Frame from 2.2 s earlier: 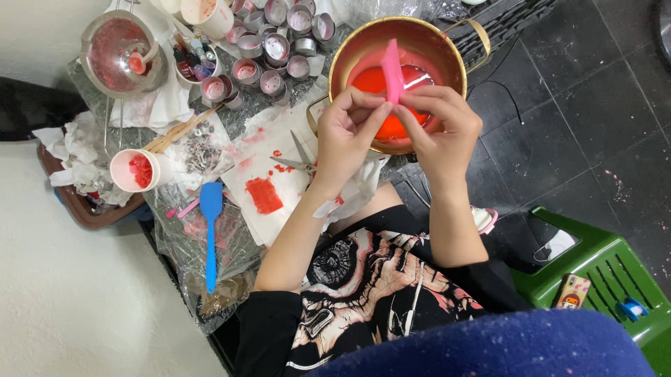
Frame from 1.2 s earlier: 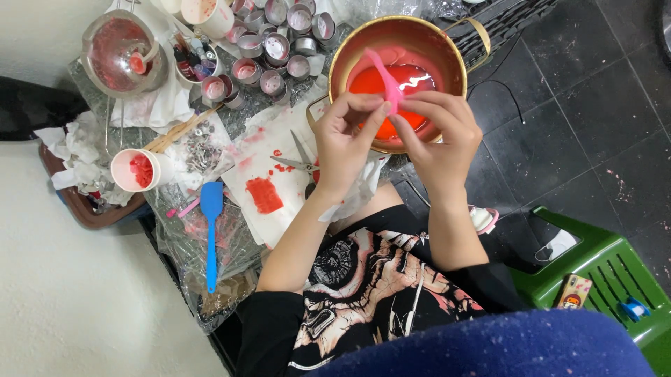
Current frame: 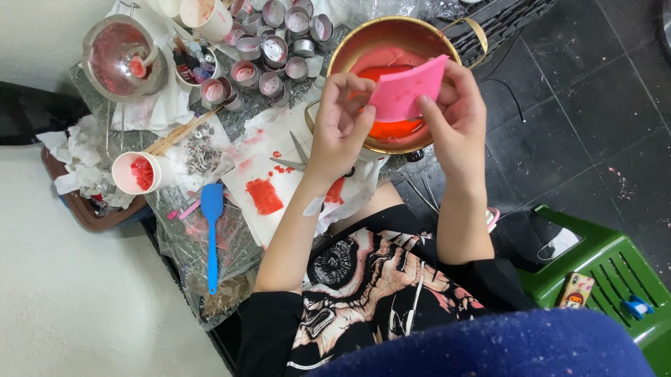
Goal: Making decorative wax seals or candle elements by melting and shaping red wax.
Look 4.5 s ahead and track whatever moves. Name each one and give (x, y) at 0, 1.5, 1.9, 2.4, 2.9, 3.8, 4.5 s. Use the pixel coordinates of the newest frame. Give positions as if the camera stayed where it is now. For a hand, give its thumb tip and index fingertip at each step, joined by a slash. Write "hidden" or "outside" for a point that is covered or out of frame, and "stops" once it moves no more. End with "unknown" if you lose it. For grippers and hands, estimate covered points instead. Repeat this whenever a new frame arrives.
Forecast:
pink silicone mold: (406, 91) (390, 109) (383, 111) (386, 108) (375, 99) (381, 100) (381, 100)
left hand: (372, 108)/(361, 86) (373, 118)/(352, 89) (372, 121)/(359, 87) (375, 123)/(367, 99) (362, 113)/(340, 86) (374, 121)/(353, 110) (365, 117)/(343, 97)
right hand: (419, 99)/(432, 61) (416, 96)/(426, 83) (396, 110)/(401, 91) (406, 104)/(414, 99) (432, 96)/(420, 83) (392, 114)/(395, 102) (424, 101)/(418, 92)

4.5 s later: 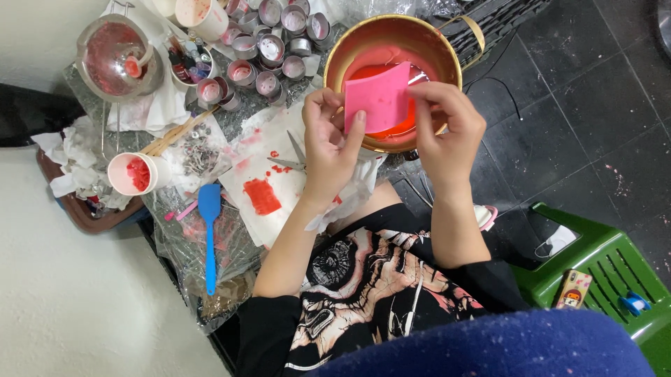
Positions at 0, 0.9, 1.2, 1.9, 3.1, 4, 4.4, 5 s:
pink silicone mold: (377, 98) (368, 93) (365, 92) (362, 87) (371, 87) (369, 97) stops
left hand: (362, 116)/(339, 96) (352, 110)/(332, 87) (355, 110)/(334, 88) (348, 108)/(331, 89) (358, 112)/(348, 95) (349, 113)/(333, 95) (348, 111)/(327, 84) (352, 110)/(325, 82)
right hand: (421, 99)/(414, 90) (402, 108)/(407, 99) (383, 120)/(387, 108) (417, 106)/(416, 95) (396, 103)/(399, 93) (426, 88)/(428, 82) (416, 97)/(423, 92) (395, 112)/(404, 97)

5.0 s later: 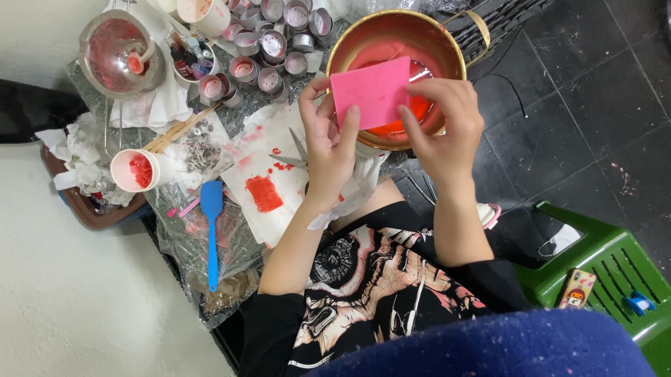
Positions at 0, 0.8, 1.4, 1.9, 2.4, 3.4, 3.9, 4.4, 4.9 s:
pink silicone mold: (371, 93) (392, 105) (372, 97) (376, 102) (368, 100) (368, 97) (371, 100) stops
left hand: (356, 107)/(328, 78) (383, 118)/(352, 77) (369, 110)/(332, 72) (369, 112)/(334, 72) (361, 110)/(331, 74) (361, 107)/(330, 72) (366, 111)/(334, 75) (366, 112)/(334, 77) (368, 112)/(340, 79)
right hand: (400, 109)/(409, 94) (402, 109)/(410, 99) (413, 101)/(417, 101) (417, 96)/(420, 90) (427, 93)/(428, 87) (413, 105)/(414, 102) (405, 107)/(412, 100) (409, 108)/(411, 101) (418, 101)/(423, 96)

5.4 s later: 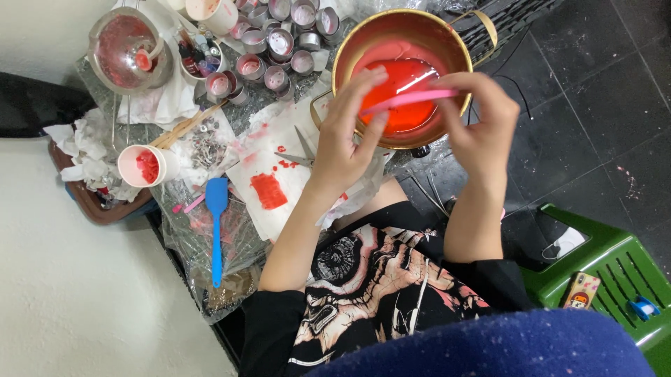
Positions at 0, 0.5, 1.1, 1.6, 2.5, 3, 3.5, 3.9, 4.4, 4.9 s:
pink silicone mold: (409, 99) (446, 91) (296, 173) (234, 250) (217, 241) stops
small red wax piece: hidden hidden hidden (273, 173) (273, 173) (273, 173) hidden hidden hidden (275, 201)
left hand: (385, 111)/(382, 77) (388, 113)/(382, 111) (256, 201)/(273, 178) (224, 265)/(217, 251) (270, 216)/(249, 202) (274, 192)/(259, 177) (283, 185)/(276, 177) (284, 188)/(280, 178) (285, 197)/(276, 189) (282, 204)/(274, 199)
right hand: (438, 103)/(436, 85) (469, 83)/(482, 76) (319, 181)/(319, 170) (281, 195)/(271, 184) (290, 176)/(281, 165) (291, 178)/(284, 171) (293, 181)/(284, 170) (293, 186)/(290, 179) (291, 192)/(289, 185) (284, 199)/(284, 193)

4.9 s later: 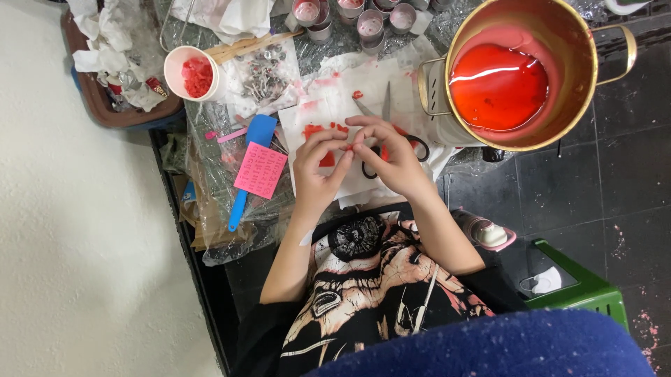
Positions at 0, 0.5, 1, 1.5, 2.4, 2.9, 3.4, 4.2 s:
left hand: (352, 153)/(346, 146) (349, 155)/(343, 145) (349, 157)/(347, 146) (350, 164)/(349, 154) (309, 143)/(303, 133) (210, 95)/(201, 74) (337, 137)/(336, 126) (332, 134)/(331, 130)
right hand: (356, 149)/(357, 144) (357, 152)/(353, 150) (357, 155)/(353, 153) (358, 160)/(352, 159) (410, 153)/(404, 156) (522, 107)/(526, 71) (361, 140)/(362, 126) (355, 139)/(349, 128)

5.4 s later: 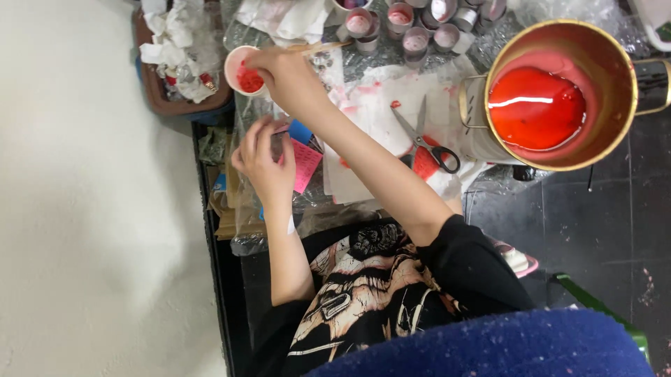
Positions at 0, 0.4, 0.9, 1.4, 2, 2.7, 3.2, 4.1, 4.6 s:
rectangular red wax sheet: (362, 152) (362, 152) (362, 152) (362, 152) (362, 152) (362, 152) (359, 154) (373, 163) (376, 161)
left hand: (287, 137)/(280, 125) (307, 149)/(299, 137) (297, 114)/(293, 110) (258, 83)/(254, 79) (397, 117)/(398, 109) (242, 69)/(235, 70) (360, 173)/(341, 148) (352, 162)/(353, 152) (357, 176)/(346, 146)
right hand: (260, 71)/(256, 66) (384, 91)/(383, 78) (401, 103)/(401, 101) (400, 106)/(400, 101) (423, 144)/(418, 116) (393, 160)/(391, 145) (371, 148)/(373, 136) (387, 154)/(380, 137) (399, 155)/(392, 150)

